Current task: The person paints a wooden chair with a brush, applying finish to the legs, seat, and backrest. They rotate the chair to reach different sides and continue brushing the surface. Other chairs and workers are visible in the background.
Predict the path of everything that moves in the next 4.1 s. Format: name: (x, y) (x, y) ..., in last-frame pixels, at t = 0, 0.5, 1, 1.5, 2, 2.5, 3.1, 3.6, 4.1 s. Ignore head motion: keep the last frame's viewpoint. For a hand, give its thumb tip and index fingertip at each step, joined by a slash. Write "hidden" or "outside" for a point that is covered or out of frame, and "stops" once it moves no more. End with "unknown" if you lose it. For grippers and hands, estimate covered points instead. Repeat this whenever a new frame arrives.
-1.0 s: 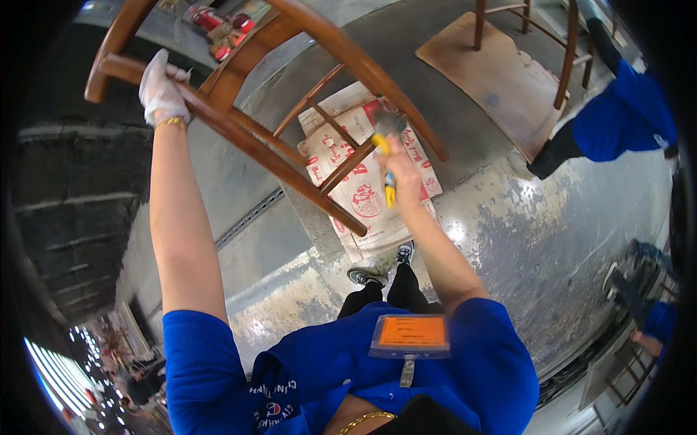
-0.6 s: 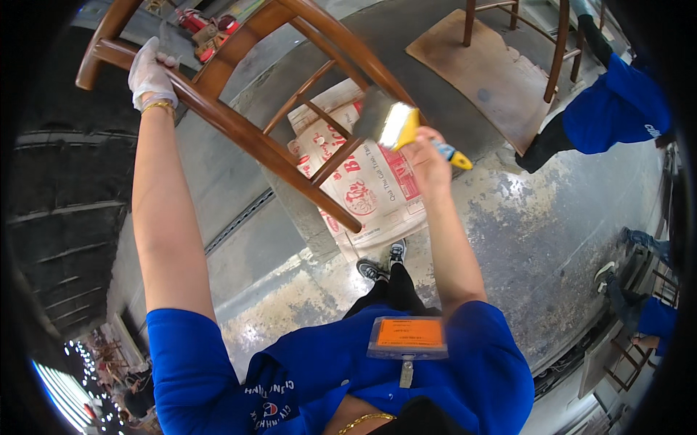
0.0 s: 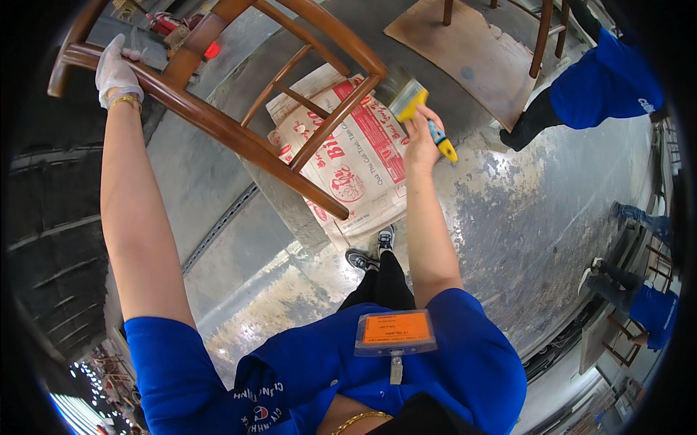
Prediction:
brown wooden chair frame: (234, 82) (228, 80) (232, 96) (235, 104) (265, 107) (250, 106) (270, 94) (267, 95) (236, 55)
yellow-handled paintbrush: (415, 109) (427, 128) (358, 211) (363, 218) (217, 130) (381, 192) (369, 148) (371, 130) (305, 80)
left hand: (123, 39)/(127, 36) (118, 39)/(125, 37) (120, 33)/(123, 34) (114, 33)/(121, 41) (124, 32)/(132, 39) (129, 26)/(137, 32) (139, 18)/(147, 20) (144, 25)/(151, 25) (157, 32)/(167, 39)
right hand: (421, 118)/(418, 117) (428, 127)/(430, 124) (367, 207)/(367, 202) (365, 209)/(365, 205) (217, 142)/(214, 136) (378, 198)/(376, 193) (377, 151)/(371, 148) (376, 137)/(369, 136) (309, 80)/(307, 84)

